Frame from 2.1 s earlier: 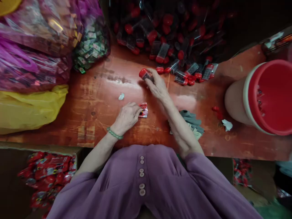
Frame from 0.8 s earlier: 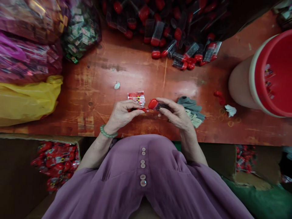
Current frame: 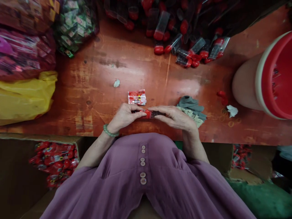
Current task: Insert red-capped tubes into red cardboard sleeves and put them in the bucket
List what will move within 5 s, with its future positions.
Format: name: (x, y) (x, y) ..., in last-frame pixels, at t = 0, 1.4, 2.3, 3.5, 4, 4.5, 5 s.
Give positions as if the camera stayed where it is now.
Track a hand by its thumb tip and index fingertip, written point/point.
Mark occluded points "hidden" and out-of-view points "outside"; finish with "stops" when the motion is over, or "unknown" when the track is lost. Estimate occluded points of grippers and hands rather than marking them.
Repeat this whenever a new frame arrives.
clear tube with red cap: (153, 114) (142, 105) (142, 101) (140, 98) (137, 99) hidden hidden
red printed sleeve: (142, 113) (128, 99) (130, 94) (132, 93) (137, 99) hidden hidden
pale green rag: (192, 116) (192, 116) (192, 116) (192, 116) (192, 116) (192, 116) (180, 115)
left hand: (147, 113)/(146, 113) (137, 103)/(137, 104) (139, 98)/(137, 98) (135, 95)/(139, 99) (141, 104)/(143, 106) unknown
right hand: (155, 116)/(145, 110) (143, 109)/(137, 98) (143, 105)/(140, 94) (139, 105)/(139, 93) (140, 110)/(141, 101) (164, 115)/(164, 106) (186, 116)/(184, 114)

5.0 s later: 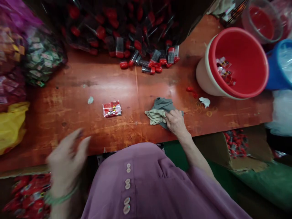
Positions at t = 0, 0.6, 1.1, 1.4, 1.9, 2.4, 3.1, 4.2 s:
clear tube with red cap: hidden hidden (155, 65) (150, 67) (132, 100) (128, 103) (129, 103) hidden
pale green rag: (156, 116) (166, 119) (172, 116) stops
left hand: (104, 133)/(101, 123) (164, 113)/(158, 114) (123, 112)/(122, 100) (114, 115)/(116, 105) (132, 105)/(129, 96) (129, 108)/(132, 108) (130, 106)/(132, 110) (123, 83)/(124, 102)
right hand: (164, 116)/(164, 114) (168, 114)/(171, 120) (152, 71)/(151, 64) (148, 68)/(147, 65) (133, 100)/(133, 98) (131, 98)/(131, 89) (130, 111)/(127, 93) (126, 104)/(121, 94)

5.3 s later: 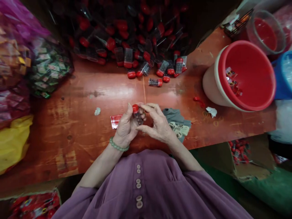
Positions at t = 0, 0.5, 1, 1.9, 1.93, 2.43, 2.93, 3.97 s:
clear tube with red cap: (137, 114) (138, 114) (139, 116) (134, 120) (133, 121) (131, 121) (135, 114) (141, 121)
left hand: (130, 100)/(141, 107) (141, 114)/(142, 108) (146, 118)/(143, 113) (125, 110)/(137, 107) (122, 109)/(136, 107) (126, 107)/(132, 112) (128, 104)/(135, 106) unknown
right hand: (135, 127)/(137, 105) (137, 123)/(138, 103) (138, 124)/(137, 109) (131, 129)/(134, 111) (131, 130)/(134, 112) (129, 126)/(130, 113) (137, 121)/(139, 101) (140, 120)/(140, 114)

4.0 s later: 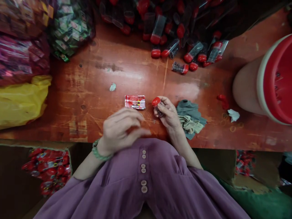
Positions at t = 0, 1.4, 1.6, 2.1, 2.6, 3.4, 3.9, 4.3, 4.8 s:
clear tube with red cap: (158, 106) (157, 106) (157, 106) (159, 104) (156, 104) (149, 108) (147, 114) (146, 117) (145, 118)
red printed sleeve: (135, 102) (139, 101) (140, 101) (139, 101) (139, 102) (136, 107) (135, 112) (136, 117) (135, 118)
right hand: (158, 104)/(158, 99) (154, 107)/(154, 100) (154, 107)/(152, 100) (156, 106)/(156, 97) (152, 105)/(152, 97) (150, 112)/(146, 104) (146, 118)/(139, 111) (145, 122)/(136, 114) (143, 123)/(137, 117)

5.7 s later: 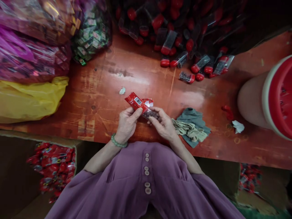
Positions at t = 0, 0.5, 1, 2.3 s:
right hand: (150, 118)/(148, 109) (146, 116)/(147, 106) (145, 121)/(149, 110) (149, 113)/(145, 107)

